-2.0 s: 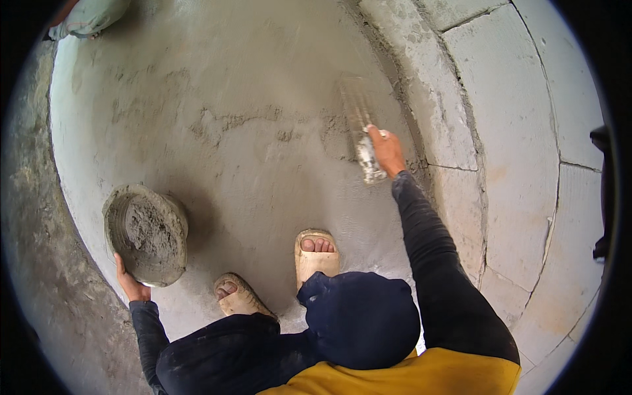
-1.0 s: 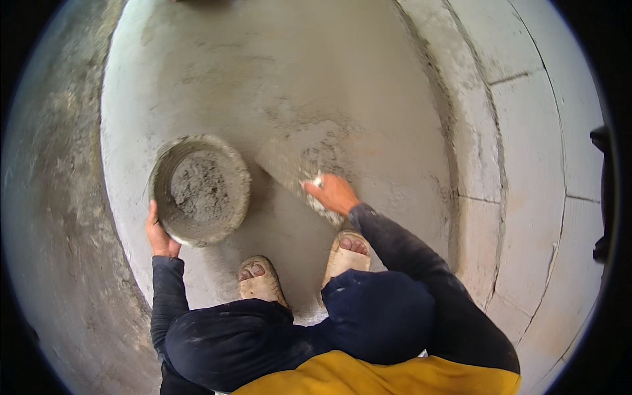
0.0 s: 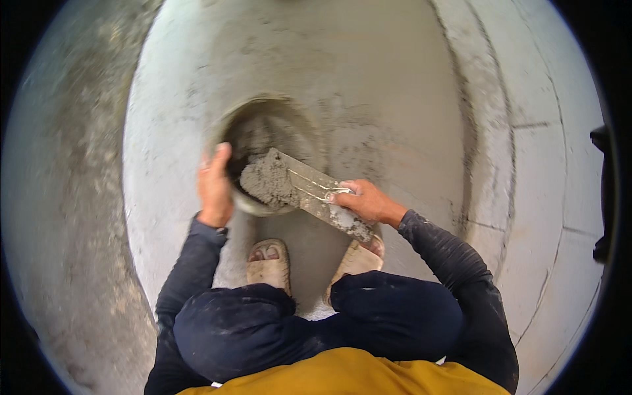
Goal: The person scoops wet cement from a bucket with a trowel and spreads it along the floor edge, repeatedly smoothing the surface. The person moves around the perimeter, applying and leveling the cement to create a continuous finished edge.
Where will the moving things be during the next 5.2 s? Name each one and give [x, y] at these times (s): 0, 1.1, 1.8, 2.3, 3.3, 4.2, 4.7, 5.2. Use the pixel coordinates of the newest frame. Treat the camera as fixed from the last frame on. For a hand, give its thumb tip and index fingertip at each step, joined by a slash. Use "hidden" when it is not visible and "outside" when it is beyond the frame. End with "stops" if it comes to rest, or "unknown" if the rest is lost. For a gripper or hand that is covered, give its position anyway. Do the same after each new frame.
round cement bucket: [269, 153] [226, 169] [254, 148] [254, 148] [254, 148] [259, 149] [293, 142] [287, 155]
rectangular steel trowel: [316, 194] [399, 166] [410, 201] [417, 192] [392, 135] [441, 179] [380, 203] [364, 146]
left hand: [227, 145]/[231, 134] [181, 158]/[189, 162] [320, 155]/[337, 139] [350, 180]/[355, 172] [145, 230]/[141, 220] [186, 171]/[194, 166] [189, 160]/[195, 157] [265, 151]/[261, 126]
right hand: [338, 196]/[344, 193] [405, 163]/[406, 175] [417, 199]/[412, 206] [421, 200]/[416, 206] [396, 140]/[406, 143] [442, 178]/[446, 186] [389, 211]/[395, 215] [356, 178]/[368, 162]

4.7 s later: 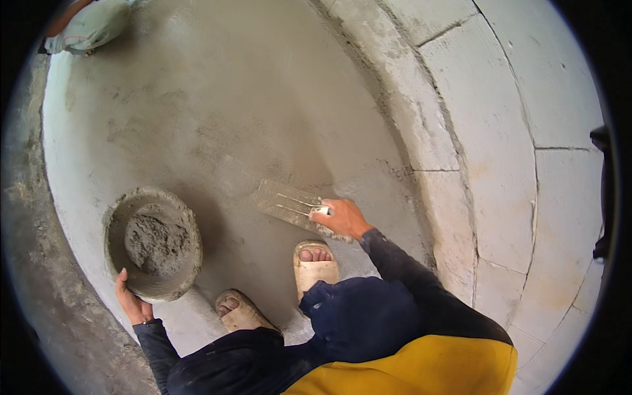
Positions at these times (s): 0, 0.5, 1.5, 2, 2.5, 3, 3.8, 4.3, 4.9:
round cement bucket: [153, 244] [149, 266] [175, 259] [184, 240] [181, 238] [176, 251] [154, 257] [166, 260] [209, 252]
rectangular steel trowel: [301, 208] [231, 185] [397, 224] [379, 190] [383, 184] [341, 196] [225, 168] [245, 194] [235, 259]
left hand: [122, 271]/[126, 262] [151, 249]/[140, 225] [109, 248]/[119, 232] [104, 248]/[114, 235] [104, 247]/[114, 233] [122, 245]/[125, 233] [136, 226]/[143, 210] [151, 225]/[153, 206] [133, 231]/[138, 217]
right hand: [313, 213]/[325, 210] [242, 221]/[244, 197] [386, 233]/[394, 231] [380, 201]/[392, 201] [390, 186]/[394, 193] [346, 201]/[357, 208] [252, 198]/[249, 176] [253, 218]/[255, 201] [247, 262]/[250, 251]

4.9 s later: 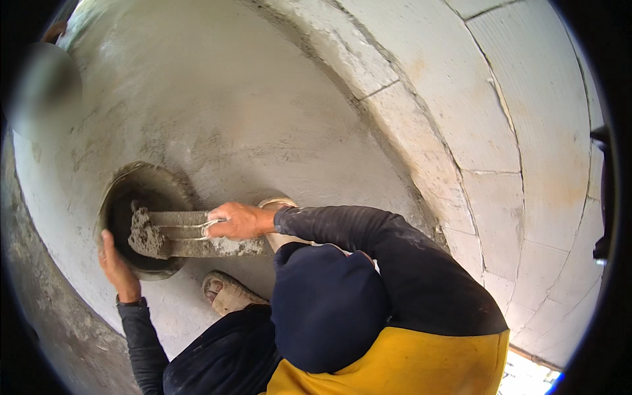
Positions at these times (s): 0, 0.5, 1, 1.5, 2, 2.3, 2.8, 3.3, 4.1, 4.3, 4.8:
round cement bucket: [145, 217] [133, 226] [130, 231] [130, 232] [131, 222] [134, 207] [179, 223] [241, 228] [190, 227] [187, 231] [188, 226]
rectangular steel trowel: [200, 234] [382, 167] [366, 154] [357, 146] [313, 171] [374, 237] [241, 196] [271, 270] [366, 191] [378, 175] [354, 177]
left hand: [105, 234]/[110, 222] [86, 241]/[92, 230] [85, 248]/[91, 239] [91, 251]/[95, 244] [95, 235]/[96, 224] [98, 208]/[103, 199] [138, 244]/[134, 221] [201, 244]/[197, 215] [149, 244]/[144, 240] [148, 248]/[143, 243] [148, 240]/[144, 233]
right hand: [210, 232]/[215, 224] [380, 187]/[390, 188] [372, 158]/[383, 159] [360, 152]/[366, 162] [316, 201]/[328, 200] [362, 249]/[369, 246] [235, 230]/[227, 210] [283, 270]/[283, 275] [374, 202]/[381, 195] [384, 186]/[389, 185] [366, 185]/[367, 185]

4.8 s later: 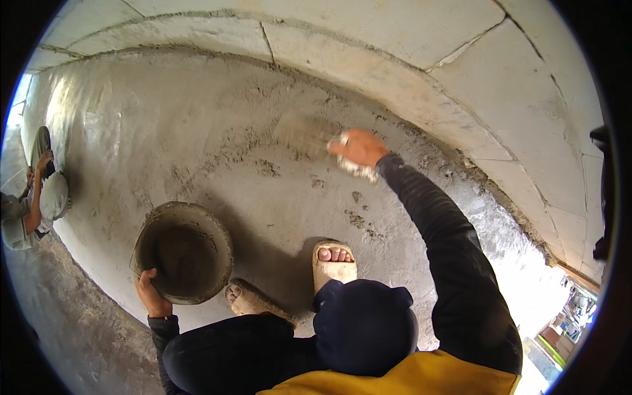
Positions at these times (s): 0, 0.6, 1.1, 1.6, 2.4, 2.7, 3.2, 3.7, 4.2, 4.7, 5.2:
round cement bucket: [183, 253] [185, 254] [184, 253] [179, 254] [196, 240] [202, 230] [186, 240] [184, 243] stops
rectangular steel trowel: [324, 144] [326, 120] [266, 140] [387, 152] [240, 237] [248, 260] [434, 194] [388, 168] [390, 159] [363, 173] [331, 214]
left hand: [151, 273]/[149, 269] [155, 275]/[151, 268] [154, 273]/[151, 265] [147, 275]/[148, 271] [159, 260]/[151, 237] [158, 256]/[151, 229] [149, 265]/[149, 252] [149, 263]/[149, 259] [146, 262]/[145, 259] [151, 264]/[149, 257] [152, 270]/[149, 262]
right hand: [337, 148]/[350, 145] [329, 121]/[347, 119] [265, 138]/[283, 137] [391, 158]/[406, 159] [239, 252]/[245, 243] [251, 269]/[260, 262] [410, 209]/[423, 198] [396, 179]/[409, 176] [401, 167]/[412, 165] [370, 168]/[384, 164] [341, 215]/[357, 204]

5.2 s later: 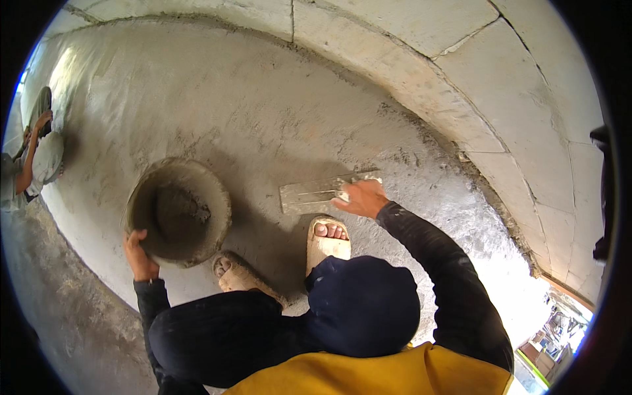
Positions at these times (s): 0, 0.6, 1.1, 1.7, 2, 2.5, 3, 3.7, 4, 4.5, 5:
round cement bucket: [179, 212] [172, 236] [177, 234] [177, 228] [174, 232] [174, 250] [176, 254] [146, 259] [147, 261] [147, 260] [144, 254]
rectangular steel trowel: [329, 194] [311, 142] [238, 173] [218, 239] [222, 195] [249, 164] [240, 167] [227, 144] [235, 140] [248, 83] [250, 190]
left hand: [141, 233]/[139, 225] [145, 263]/[143, 255] [159, 250]/[148, 230] [159, 239]/[153, 221] [135, 248]/[143, 235] [138, 267]/[149, 256] [151, 269]/[153, 261] [139, 288]/[138, 284] [143, 289]/[142, 283] [140, 288]/[140, 285] [127, 283]/[128, 281]
right hand: [339, 194]/[354, 186] [320, 145]/[341, 147] [259, 194]/[261, 170] [222, 243]/[239, 230] [238, 198]/[252, 189] [257, 166]/[268, 142] [248, 163]/[265, 153] [231, 153]/[241, 136] [236, 134]/[253, 121] [245, 82]/[262, 91] [253, 190]/[269, 176]

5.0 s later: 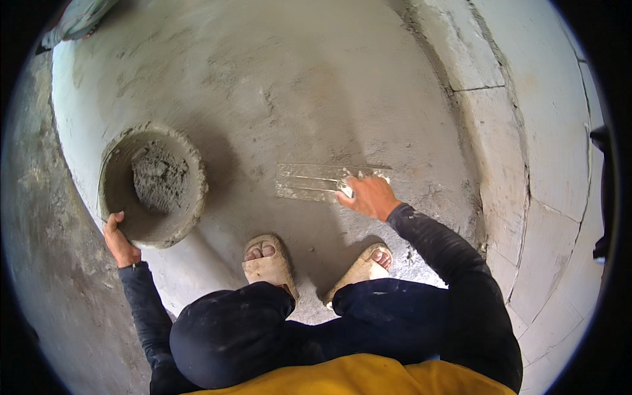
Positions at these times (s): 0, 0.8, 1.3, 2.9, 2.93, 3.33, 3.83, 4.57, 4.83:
round cement bucket: [153, 186] [153, 185] [152, 186] [159, 189] [159, 188] [162, 179] [173, 178] [144, 217] [148, 225]
rectangular steel trowel: [331, 184] [405, 99] [366, 65] [275, 100] [269, 116] [269, 104] [223, 171] [273, 53] [253, 103]
left hand: [118, 215]/[118, 212] [117, 215]/[118, 217] [115, 215]/[117, 214] [131, 219]/[130, 215] [130, 218]/[130, 214] [134, 194]/[131, 175] [149, 183]/[142, 159] [119, 252]/[120, 241] [125, 257]/[129, 248]
right hand: [338, 189]/[355, 182] [410, 96]/[417, 102] [369, 61]/[382, 78] [282, 95]/[303, 101] [273, 115]/[295, 117] [283, 139]/[299, 122] [218, 199]/[230, 174] [273, 96]/[293, 79] [262, 108]/[275, 91]

